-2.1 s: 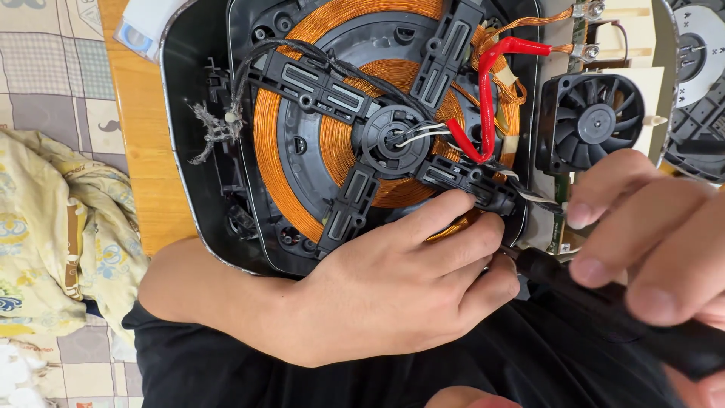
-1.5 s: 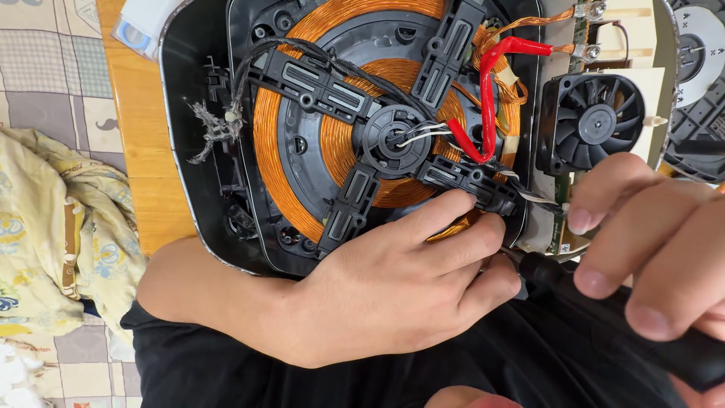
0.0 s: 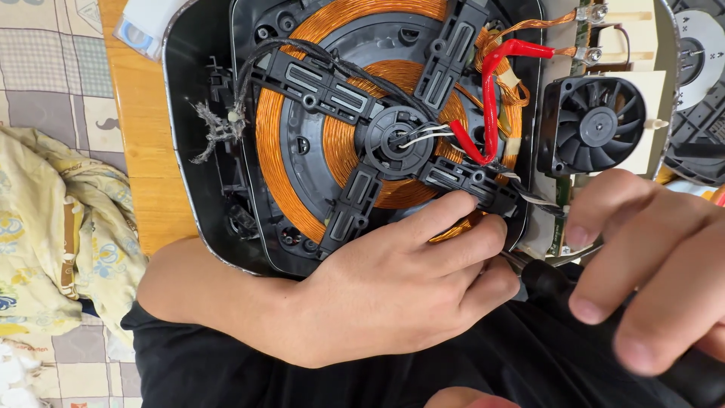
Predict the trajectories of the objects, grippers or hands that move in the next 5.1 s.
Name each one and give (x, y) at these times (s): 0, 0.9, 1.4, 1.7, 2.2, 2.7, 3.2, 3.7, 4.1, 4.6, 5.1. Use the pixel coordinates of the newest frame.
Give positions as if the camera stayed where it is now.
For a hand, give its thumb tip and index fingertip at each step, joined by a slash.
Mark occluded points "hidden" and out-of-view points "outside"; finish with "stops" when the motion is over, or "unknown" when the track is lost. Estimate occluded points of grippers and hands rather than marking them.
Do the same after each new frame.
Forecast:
black-handled screwdriver: (598, 325) (598, 327) (600, 331) (598, 329) (600, 333) (601, 337) stops
right hand: (710, 323)/(652, 358) (708, 327)/(666, 360) (698, 331)/(664, 358) (697, 376)/(643, 384) (708, 337)/(647, 376) (712, 344)/(650, 372) (690, 343)/(647, 368) (710, 349)/(656, 373) (691, 378)/(645, 398) (682, 355)/(648, 397) (678, 360)/(645, 395)

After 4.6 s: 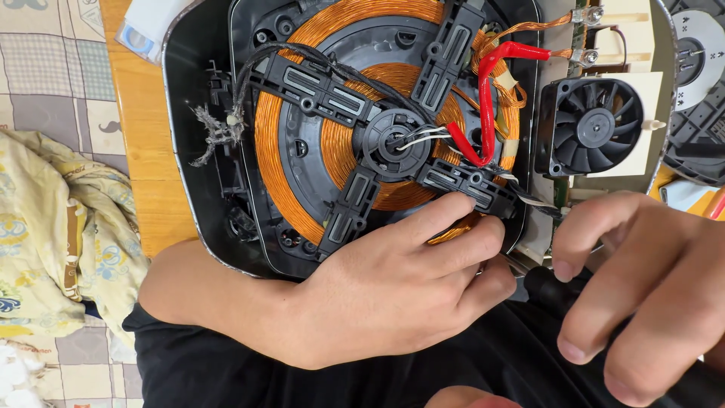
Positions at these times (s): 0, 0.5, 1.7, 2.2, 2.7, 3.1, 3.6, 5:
right hand: (684, 356)/(650, 397) (679, 360)/(647, 395) (676, 366)/(649, 389) (678, 366)/(647, 394) (688, 348)/(650, 380) (708, 346)/(666, 368) (718, 366)/(672, 380) (691, 379)/(641, 398)

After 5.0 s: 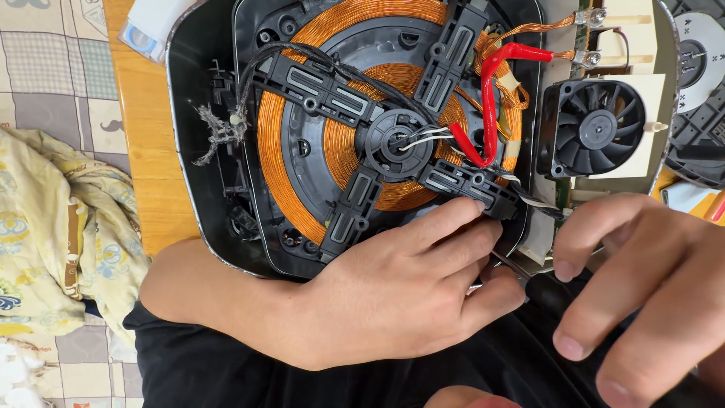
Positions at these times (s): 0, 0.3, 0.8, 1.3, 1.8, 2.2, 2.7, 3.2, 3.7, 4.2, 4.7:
right hand: (694, 379)/(643, 398) (708, 368)/(653, 391) (720, 366)/(667, 389) (710, 365)/(665, 387) (693, 369)/(660, 396) (691, 365)/(654, 399) (683, 372)/(658, 401) (697, 363)/(658, 393) (699, 362)/(660, 394) (703, 365)/(663, 394) (718, 371)/(667, 391)

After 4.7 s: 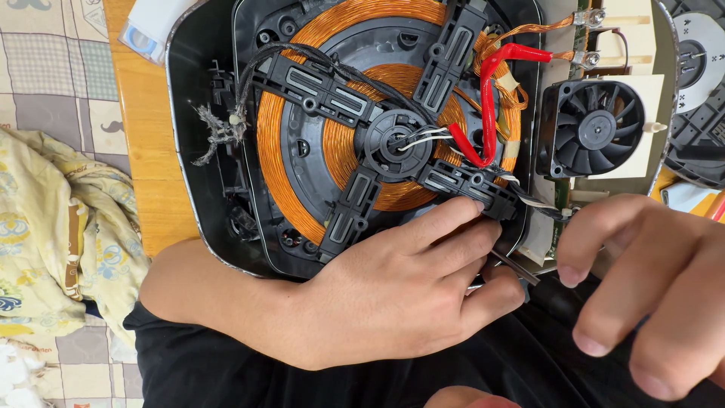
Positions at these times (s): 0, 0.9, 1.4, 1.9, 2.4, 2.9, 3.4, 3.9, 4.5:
black-handled screwdriver: (615, 356) (608, 354) (594, 338) (589, 318) (596, 337) (586, 341) (611, 354) stops
left hand: (489, 288)/(497, 274) (490, 285)/(501, 270) (487, 281)/(493, 268) (486, 283)/(495, 264) (479, 277)/(483, 253) (480, 279)/(489, 251) (485, 282)/(492, 261) stops
right hand: (721, 370)/(669, 391) (688, 378)/outside (615, 386)/(614, 373) (555, 331)/(587, 333) (581, 382)/(617, 340) (708, 372)/(621, 377) (699, 359)/(658, 398) (696, 377)/(649, 407) (705, 365)/(674, 393)

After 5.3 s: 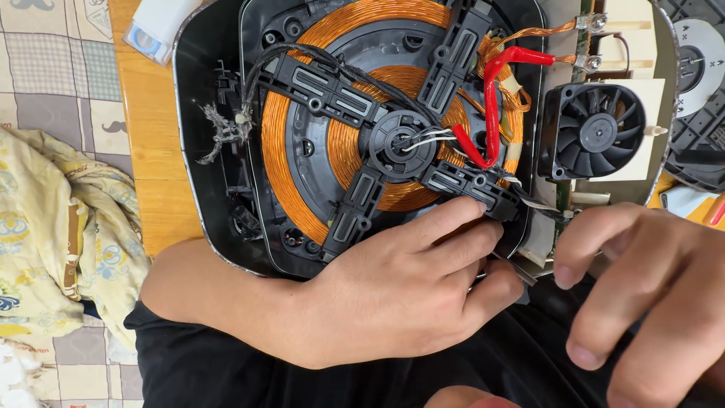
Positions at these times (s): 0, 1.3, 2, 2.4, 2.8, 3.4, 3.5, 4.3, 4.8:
black-handled screwdriver: (609, 358) (612, 345) (640, 341) (645, 352) (642, 351) (637, 348) (638, 349) (633, 343) (631, 341)
left hand: (489, 285)/(498, 268) (519, 361)/(504, 284) (508, 294)/(504, 244) (487, 284)/(490, 254) (489, 281)/(495, 267) (486, 295)/(504, 277) (487, 295)/(505, 279) (489, 300)/(509, 280) (487, 292)/(505, 274)
right hand: (688, 378)/outside (719, 375)/outside (668, 364)/(681, 390) (682, 382)/(687, 367) (658, 382)/(669, 349) (664, 365)/(675, 388) (645, 354)/(666, 369) (651, 357)/(666, 368) (664, 361)/(670, 383)

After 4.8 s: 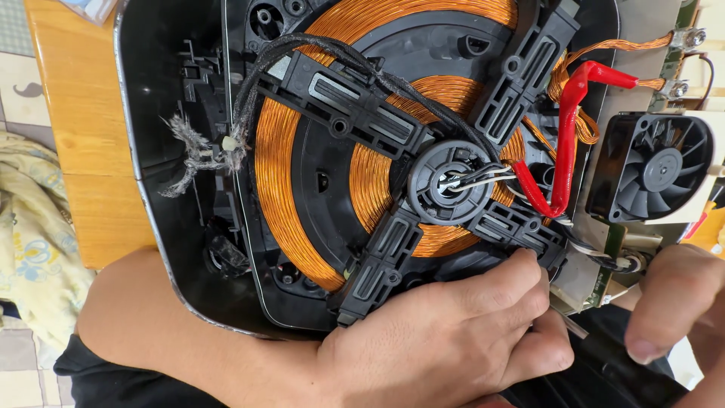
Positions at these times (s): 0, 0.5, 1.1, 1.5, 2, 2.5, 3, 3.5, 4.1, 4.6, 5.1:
black-handled screwdriver: (632, 373) (632, 373) (633, 373) (633, 373) (631, 373) (626, 376) (629, 378) (627, 376) (623, 377) (612, 379) (594, 390)
left hand: (498, 326)/(519, 307) (498, 340)/(524, 310) (497, 326)/(525, 313) (507, 338)/(528, 323) (506, 328)/(525, 317) (500, 331)/(518, 317) (498, 331)/(513, 317) (494, 331)/(515, 312) (496, 323)/(522, 303) (492, 325)/(517, 305) (513, 376)/(530, 315)
right hand: (668, 400)/outside (649, 390)/outside (636, 390)/(663, 397) (608, 383)/(653, 361) (617, 404)/(653, 364) (621, 391)/(646, 373) (611, 387)/(638, 394) (619, 393)/(641, 391) (623, 388)/(634, 407) (624, 382)/(625, 386) outside

